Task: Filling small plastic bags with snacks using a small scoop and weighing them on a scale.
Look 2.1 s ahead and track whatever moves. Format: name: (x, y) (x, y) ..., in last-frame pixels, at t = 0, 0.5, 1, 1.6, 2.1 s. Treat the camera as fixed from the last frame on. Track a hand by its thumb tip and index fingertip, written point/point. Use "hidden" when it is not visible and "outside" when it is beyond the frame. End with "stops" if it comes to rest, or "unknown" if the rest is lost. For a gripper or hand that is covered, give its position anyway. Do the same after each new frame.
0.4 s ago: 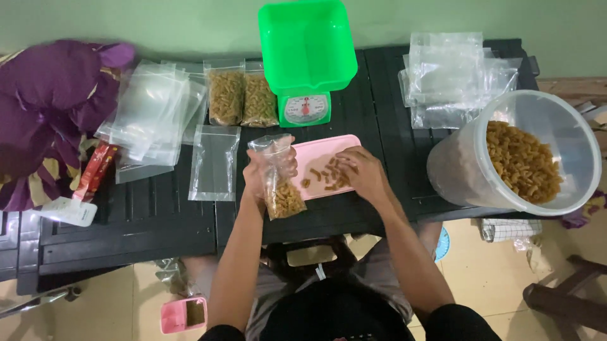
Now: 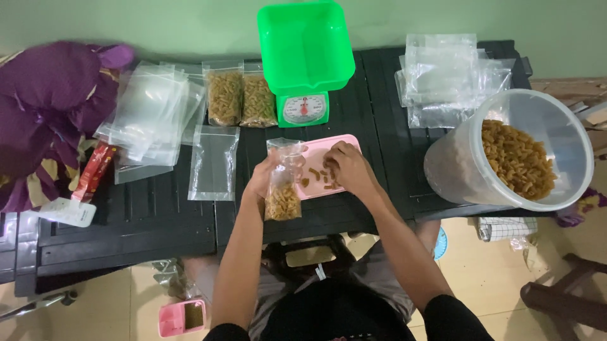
right hand: (330, 163)/(325, 157) (316, 133)/(321, 127) (326, 162)/(323, 155) (360, 148)/(354, 142) (344, 158)/(338, 146)

